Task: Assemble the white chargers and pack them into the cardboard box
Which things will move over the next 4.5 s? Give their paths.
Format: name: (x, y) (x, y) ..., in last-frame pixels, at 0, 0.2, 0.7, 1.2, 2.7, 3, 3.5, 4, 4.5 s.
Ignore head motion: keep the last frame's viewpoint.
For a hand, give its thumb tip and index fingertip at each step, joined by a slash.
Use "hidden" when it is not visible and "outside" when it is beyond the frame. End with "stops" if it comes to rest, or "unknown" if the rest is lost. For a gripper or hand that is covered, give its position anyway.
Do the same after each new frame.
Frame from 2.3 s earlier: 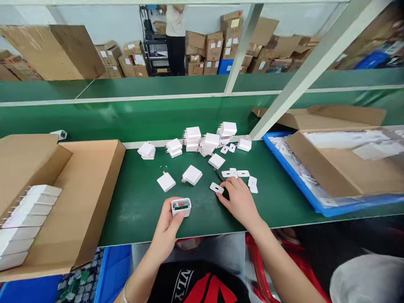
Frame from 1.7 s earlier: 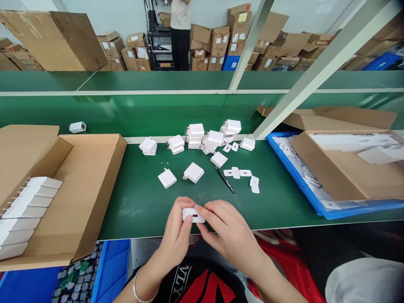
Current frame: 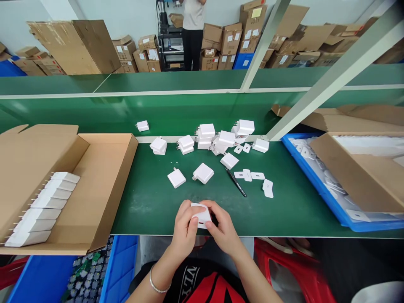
white charger body: (201, 215) (200, 216) (205, 215) (207, 213) (69, 171) stops
white charger: (177, 178) (177, 178) (177, 178) (177, 178) (177, 178) (177, 178) (180, 181) (148, 188) (75, 161)
white USB end cap: (239, 175) (239, 175) (239, 175) (239, 175) (239, 175) (239, 175) (246, 180) (218, 195) (220, 194)
left hand: (196, 217)/(206, 212) (189, 222)/(205, 209) (202, 223)/(210, 214) (200, 221)/(211, 209) (75, 168)/(68, 169) (134, 175)/(130, 166) (179, 186)/(183, 173) (151, 188)/(152, 180) (88, 164)/(72, 151)
right hand: (201, 221)/(198, 208) (197, 224)/(198, 207) (206, 222)/(203, 207) (211, 220)/(205, 204) (251, 189)/(249, 183) (247, 180)/(245, 170) (247, 185)/(246, 180) (220, 199)/(218, 193) (220, 199)/(219, 193)

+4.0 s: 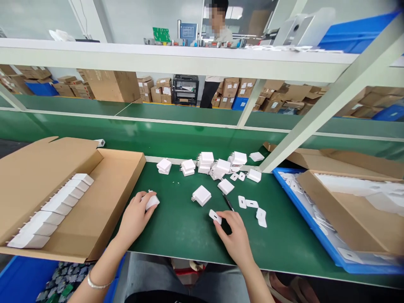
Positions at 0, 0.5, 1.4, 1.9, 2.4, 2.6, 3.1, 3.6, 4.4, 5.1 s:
white charger: (152, 202) (97, 170) (106, 171) (99, 172) (90, 174) stops
white charger body: (100, 143) (100, 143) (100, 143) (100, 143) (164, 144) (174, 139) (212, 190) (218, 214) (216, 219) (212, 235)
white USB end cap: (215, 217) (217, 217) (217, 216) (216, 217) (217, 213) (216, 213) (228, 215) (207, 216) (206, 233) (202, 239)
left hand: (155, 203)/(156, 195) (105, 174)/(95, 162) (111, 172)/(105, 168) (100, 170)/(96, 168) (166, 148)/(163, 143) (174, 145)/(172, 140) (205, 201)/(205, 180) (204, 221)/(209, 197) (197, 227)/(207, 219) (201, 257)/(202, 224)
right hand: (217, 221)/(216, 216) (217, 221)/(216, 216) (217, 221)/(217, 217) (217, 220)/(216, 217) (218, 216)/(217, 216) (219, 215)/(217, 216) (228, 219)/(229, 214) (210, 221)/(211, 215) (209, 227)/(208, 209) (209, 262)/(205, 225)

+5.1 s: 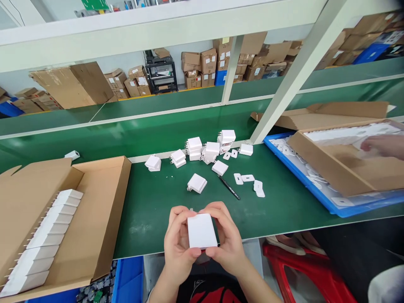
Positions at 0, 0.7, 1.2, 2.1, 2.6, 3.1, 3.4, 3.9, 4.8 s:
white charger body: (202, 231) (194, 225) (184, 231) (121, 180) (80, 182) (74, 186) stops
white charger body: (197, 183) (197, 183) (197, 183) (197, 183) (197, 183) (197, 183) (201, 184) (195, 210) (186, 234)
white USB end cap: (238, 178) (238, 178) (238, 178) (238, 178) (238, 178) (238, 179) (238, 180) (217, 195) (207, 204)
black tweezers: (229, 188) (229, 188) (229, 188) (229, 188) (229, 188) (229, 188) (229, 188) (229, 188) (240, 187)
left hand: (198, 253)/(196, 217) (188, 238)/(187, 213) (191, 241)/(183, 210) (129, 186)/(124, 173) (85, 181)/(78, 184) (154, 170)/(152, 163) (201, 189)/(201, 177) (194, 218)/(195, 199) (198, 240)/(185, 217)
right hand: (207, 255)/(200, 217) (195, 239)/(194, 214) (192, 236)/(189, 217) (174, 226)/(175, 201) (241, 182)/(243, 177) (237, 179)/(237, 178) (240, 181)/(239, 177) (225, 197)/(217, 194) (241, 188)/(244, 178)

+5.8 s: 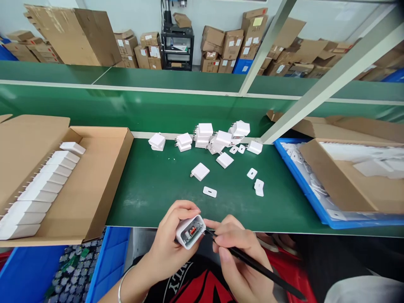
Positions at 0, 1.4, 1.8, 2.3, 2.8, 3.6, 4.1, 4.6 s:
white charger body: (191, 231) (189, 226) (187, 226) (187, 217) (184, 206) (190, 218) (186, 216) (186, 214)
white USB end cap: (210, 192) (210, 192) (210, 192) (210, 192) (207, 193) (190, 218) (187, 219) (188, 215)
black tweezers: (254, 263) (248, 239) (252, 245) (225, 175) (230, 181) stops
left hand: (198, 232)/(199, 217) (199, 233)/(202, 217) (195, 247)/(195, 220) (192, 219)/(184, 206) (187, 208)/(185, 201) (182, 210)/(197, 213) (175, 206)/(193, 212) (181, 210)/(192, 209)
right hand: (218, 248)/(217, 245) (225, 234)/(220, 233) (229, 239)/(224, 236) (237, 189)/(222, 182) (208, 197)/(208, 193) (195, 222)/(190, 212) (193, 224)/(188, 214) (195, 220)/(188, 209)

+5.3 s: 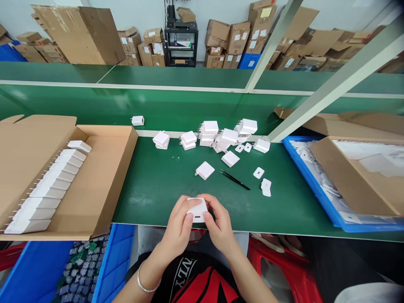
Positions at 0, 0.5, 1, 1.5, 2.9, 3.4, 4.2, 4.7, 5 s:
white charger body: (197, 209) (200, 206) (200, 211) (189, 224) (68, 135) (68, 135) hidden hidden hidden
white charger body: (188, 137) (188, 137) (188, 137) (188, 137) (188, 137) (188, 137) (188, 137) (191, 137) (185, 151)
left hand: (190, 213)/(202, 203) (193, 210)/(202, 205) (193, 211)/(203, 206) (184, 207)/(193, 190) (124, 147)/(118, 138) (130, 154)/(131, 144) (134, 130)/(136, 127) (190, 145)/(190, 134) (185, 155)/(183, 145)
right hand: (203, 211)/(198, 200) (199, 210)/(196, 202) (198, 211)/(197, 203) (197, 221)/(198, 199) (195, 209)/(190, 203) (196, 209)/(190, 206) (194, 210)/(188, 210) (260, 190)/(264, 183) (260, 185)/(270, 182)

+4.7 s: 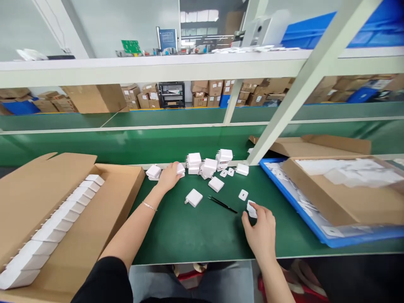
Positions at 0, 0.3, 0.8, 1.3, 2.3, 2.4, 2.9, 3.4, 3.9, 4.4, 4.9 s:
white charger body: (180, 168) (175, 181) (173, 216) (174, 229) (187, 233) (189, 233) (188, 227) (187, 232) (146, 219) (102, 175) (101, 174)
white USB end cap: (251, 207) (252, 208) (249, 210) (233, 212) (190, 236) (191, 237) (189, 236) hidden hidden hidden hidden
left hand: (180, 175)/(179, 165) (175, 185)/(173, 176) (172, 221)/(176, 210) (175, 230)/(181, 223) (183, 235)/(194, 230) (184, 235)/(195, 227) (185, 231)/(194, 228) (172, 225)/(182, 214) (151, 220)/(147, 206) (107, 173)/(101, 173) (168, 186)/(168, 180)
right hand: (245, 212)/(248, 205) (246, 208)/(255, 204) (252, 210)/(248, 205) (230, 211)/(228, 207) (199, 231)/(190, 215) (194, 229)/(186, 222) (191, 231)/(189, 226) (188, 248)/(189, 223) (191, 240)/(189, 217) (205, 225)/(201, 218) (238, 195)/(244, 193)

